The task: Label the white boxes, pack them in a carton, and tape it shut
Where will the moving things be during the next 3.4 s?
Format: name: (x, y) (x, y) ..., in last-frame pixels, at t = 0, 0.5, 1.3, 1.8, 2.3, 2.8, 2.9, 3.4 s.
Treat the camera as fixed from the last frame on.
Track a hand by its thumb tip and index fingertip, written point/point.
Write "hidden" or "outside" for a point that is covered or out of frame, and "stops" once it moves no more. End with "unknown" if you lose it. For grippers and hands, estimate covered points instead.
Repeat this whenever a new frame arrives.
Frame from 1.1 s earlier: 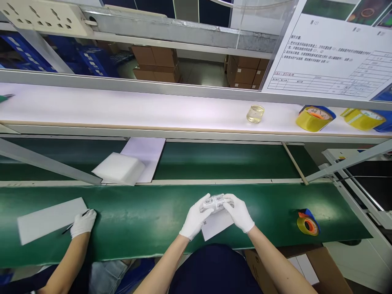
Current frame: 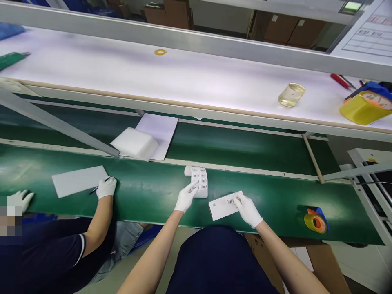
strip of barcode labels: (198, 180) (205, 186) stops
single barcode sticker: (232, 201) (218, 206) stops
left hand: (198, 188)/(198, 181) (206, 210)/(200, 196) (216, 216)/(208, 197) (216, 216)/(208, 198) (216, 208)/(210, 197) (211, 201)/(213, 199) stops
right hand: (235, 199)/(235, 203) (222, 204)/(222, 207) (221, 204)/(221, 207) (221, 204)/(220, 207) (221, 204)/(221, 207) (222, 205)/(227, 194) (218, 212)/(219, 198) (224, 216)/(229, 200)

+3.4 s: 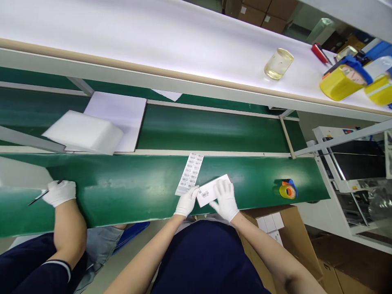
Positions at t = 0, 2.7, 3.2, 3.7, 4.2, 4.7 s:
small white product box: (214, 190) (311, 254) (308, 254) stops
right hand: (212, 203)/(215, 186) (292, 240)/(297, 238) unknown

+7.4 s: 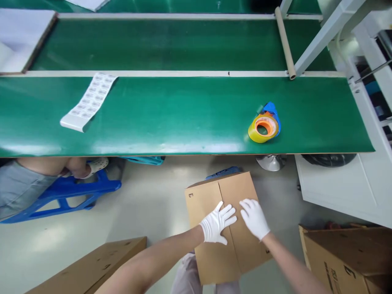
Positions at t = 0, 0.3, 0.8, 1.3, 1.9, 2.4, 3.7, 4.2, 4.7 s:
brown cardboard carton: (228, 227) (228, 220) (222, 217) (221, 222) (218, 213) (216, 206) (215, 201) (219, 210) (223, 220)
blue and orange tape dispenser with yellowish tape: (265, 125) (265, 125) (264, 123) (260, 199) (221, 200) (219, 202) (219, 193) stops
left hand: (231, 245)/(237, 217) (227, 242)/(232, 218) (221, 237)/(233, 220) (230, 264)/(237, 244) (205, 192)/(209, 195) (218, 182)/(217, 186) (214, 169)/(214, 171) unknown

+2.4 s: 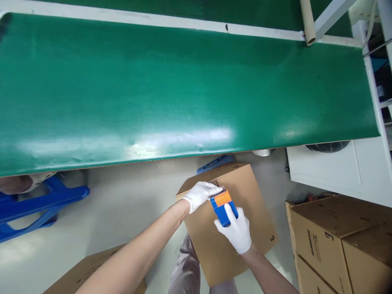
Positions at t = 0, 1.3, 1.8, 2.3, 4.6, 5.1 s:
brown cardboard carton: (227, 223) (221, 209) (226, 218) (231, 228) (259, 236) (250, 229)
blue and orange tape dispenser with yellowish tape: (224, 207) (222, 195) (221, 197) (223, 196) hidden hidden
left hand: (226, 190)/(223, 193) (214, 168)/(212, 169) unknown
right hand: (222, 217)/(226, 205) (219, 204)/(222, 188) (220, 205)/(221, 189) (224, 218)/(226, 201) unknown

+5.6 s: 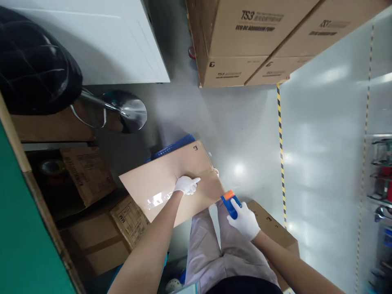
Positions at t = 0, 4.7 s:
brown cardboard carton: (173, 185) (166, 192)
blue and orange tape dispenser with yellowish tape: (232, 203) (150, 287)
left hand: (202, 178)/(194, 185) (137, 242)/(149, 237)
right hand: (230, 216)/(231, 199) outside/(151, 285)

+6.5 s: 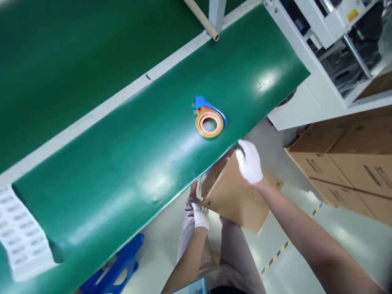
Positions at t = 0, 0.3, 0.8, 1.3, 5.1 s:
brown cardboard carton: (240, 194) (240, 194) (244, 189) (243, 194) (265, 211)
left hand: (205, 214)/(208, 206) (207, 209)/(207, 201) (206, 214)/(197, 208) (222, 191)/(211, 184) (279, 239)/(275, 238)
right hand: (238, 152)/(237, 141) (233, 167)/(235, 154) (212, 218)/(203, 211) (217, 182)/(215, 179) unknown

